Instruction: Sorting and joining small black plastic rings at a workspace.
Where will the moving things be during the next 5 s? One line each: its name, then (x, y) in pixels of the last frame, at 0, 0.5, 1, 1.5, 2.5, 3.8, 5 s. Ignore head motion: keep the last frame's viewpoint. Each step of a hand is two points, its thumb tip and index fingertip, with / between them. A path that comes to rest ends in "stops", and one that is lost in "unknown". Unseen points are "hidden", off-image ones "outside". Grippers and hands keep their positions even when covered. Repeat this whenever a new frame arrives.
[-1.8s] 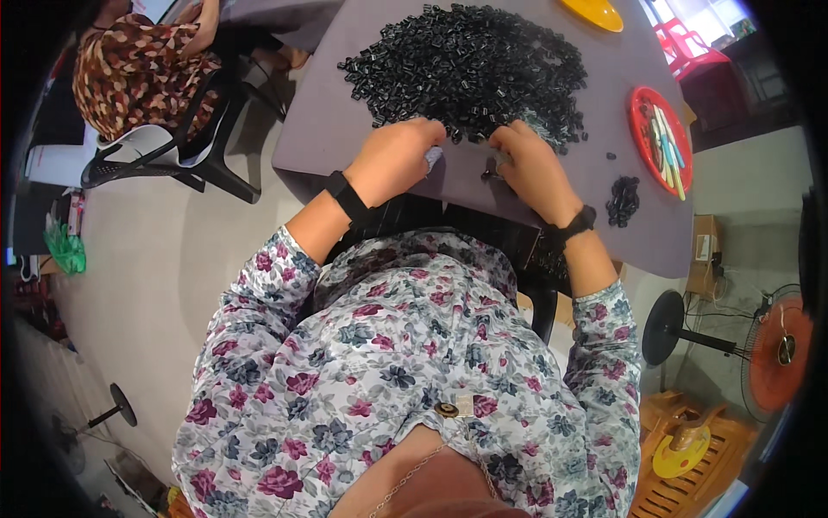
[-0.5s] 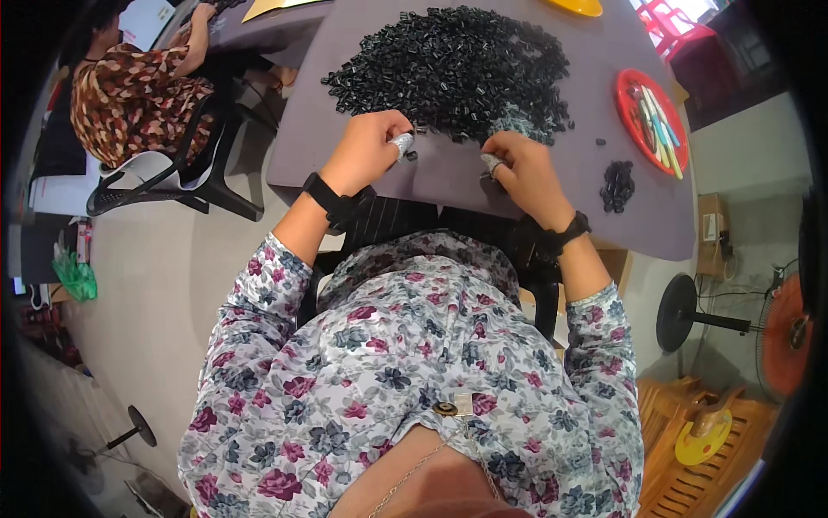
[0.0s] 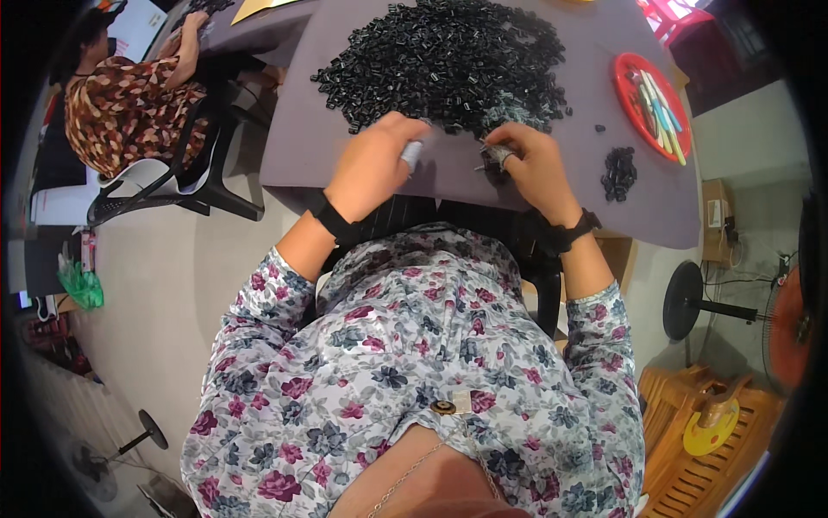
small black plastic ring: hidden hidden hidden (437, 158) (453, 166) (405, 148) (408, 151)
left hand: (402, 152)/(425, 128) (467, 158)/(489, 149) (435, 149)/(455, 139) (424, 162)/(438, 156) (441, 170)/(452, 162) (390, 150)/(396, 142) (396, 152)/(401, 146)
right hand: (503, 155)/(491, 138) (536, 178)/(524, 157) (526, 181)/(519, 163) (491, 160)/(486, 152) (470, 176)/(458, 148) (434, 128)/(419, 111) (453, 135)/(443, 123)

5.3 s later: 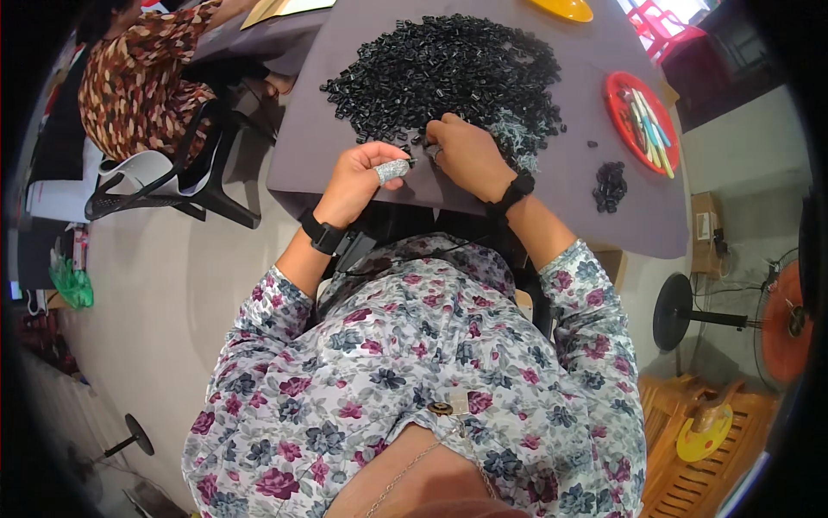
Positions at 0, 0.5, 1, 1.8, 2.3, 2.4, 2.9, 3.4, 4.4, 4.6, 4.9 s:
small black plastic ring: (413, 162) (411, 161) (415, 162) (439, 171) (439, 171) (438, 172) (444, 179) (444, 179) (448, 163) stops
small black plastic ring: hidden hidden (441, 156) (450, 173) (454, 170) (456, 166) (452, 174) (451, 176) hidden hidden hidden
left hand: (399, 164)/(405, 158) (400, 163)/(405, 158) (405, 164)/(410, 160) (421, 176)/(437, 169) (420, 177)/(436, 170) (421, 177)/(436, 170) (430, 184)/(442, 177) (434, 184)/(444, 178) (436, 166)/(444, 163) stops
right hand: (444, 151)/(435, 139) (444, 148)/(433, 135) (453, 158)/(444, 155) (461, 181)/(448, 169) (462, 179)/(451, 167) (461, 175)/(454, 164) (460, 175)/(456, 168) (457, 178)/(453, 171) (455, 184)/(449, 155) stops

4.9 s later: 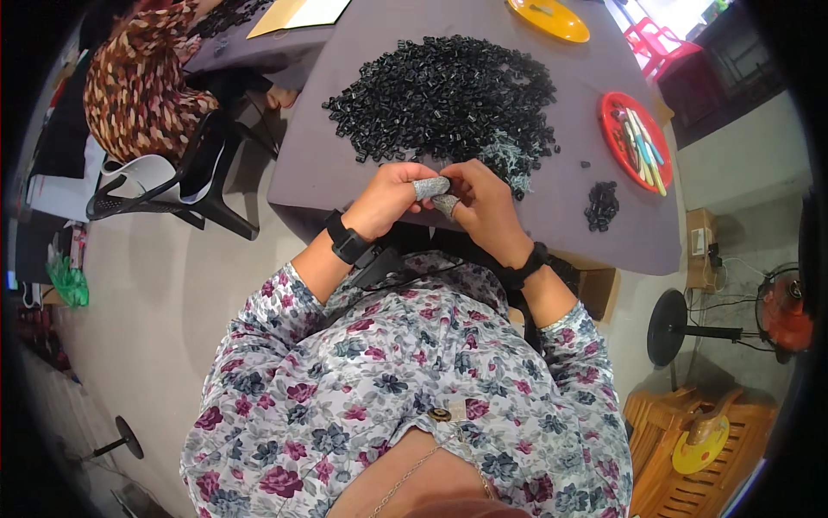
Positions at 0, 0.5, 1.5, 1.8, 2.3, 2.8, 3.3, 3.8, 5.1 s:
clump of small grey plastic pins: (506, 159) (506, 159) (506, 159) (506, 159) (506, 159) (498, 147) (503, 160) (489, 167) (492, 163)
left hand: (434, 183)/(443, 184) (439, 194)/(451, 193) (442, 228)/(448, 240) (449, 217)/(454, 220) (477, 209)/(509, 191) (453, 196)/(474, 179) (444, 201)/(478, 177) (445, 205)/(480, 185) (392, 194)/(418, 169)
right hand: (452, 202)/(445, 175) (455, 207)/(449, 180) (454, 239)/(460, 226) (473, 228)/(486, 217) (543, 189)/(547, 161) (496, 180)/(490, 144) (525, 169)/(517, 135) (511, 178)/(498, 150) (485, 209)/(466, 191)

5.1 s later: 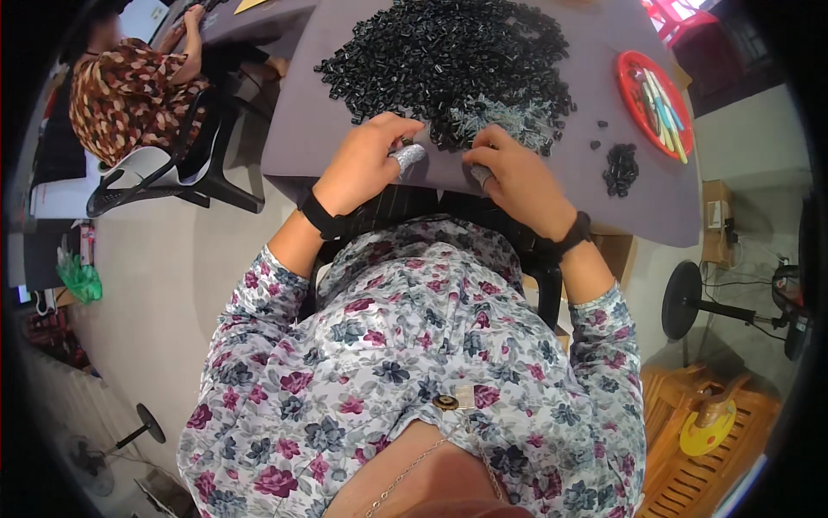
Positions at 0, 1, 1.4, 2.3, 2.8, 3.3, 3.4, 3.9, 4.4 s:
left hand: (394, 158)/(421, 128) (401, 157)/(432, 131) (385, 153)/(410, 129) (397, 150)/(419, 138) (444, 171)/(454, 165) (446, 174)/(452, 172) (408, 146)/(414, 139) (363, 134)/(381, 124) (413, 151)/(426, 147)
right hand: (496, 170)/(474, 152) (487, 180)/(466, 149) (480, 178)/(468, 148) (480, 177)/(473, 152) (463, 189)/(461, 161) (480, 189)/(473, 171) (485, 180)/(479, 166) (485, 178)/(482, 163) (454, 164)/(448, 152)

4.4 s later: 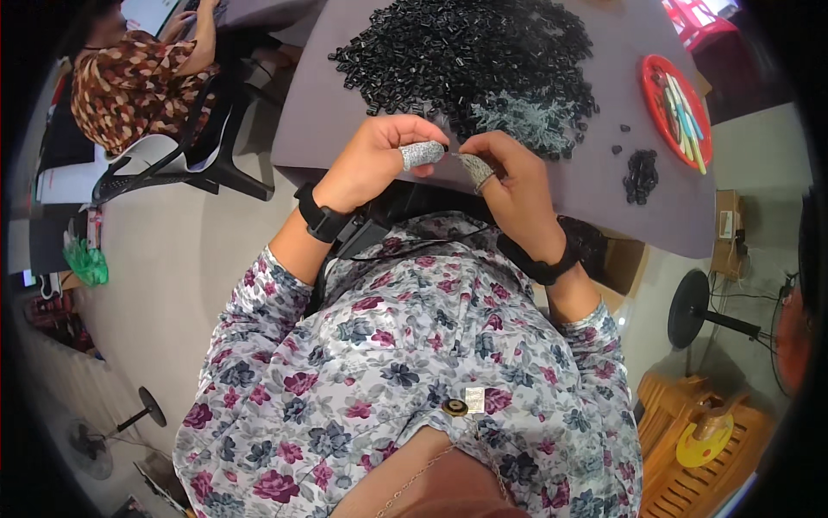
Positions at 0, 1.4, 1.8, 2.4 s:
small black plastic ring: (445, 148) (434, 150) (415, 119) (412, 115)
left hand: (431, 147)/(444, 144) (426, 153)/(433, 144) (402, 121)/(412, 114) (394, 122)/(404, 110)
right hand: (472, 163)/(467, 150) (522, 177)/(524, 157) (522, 155)/(520, 141) (459, 144)/(443, 128)

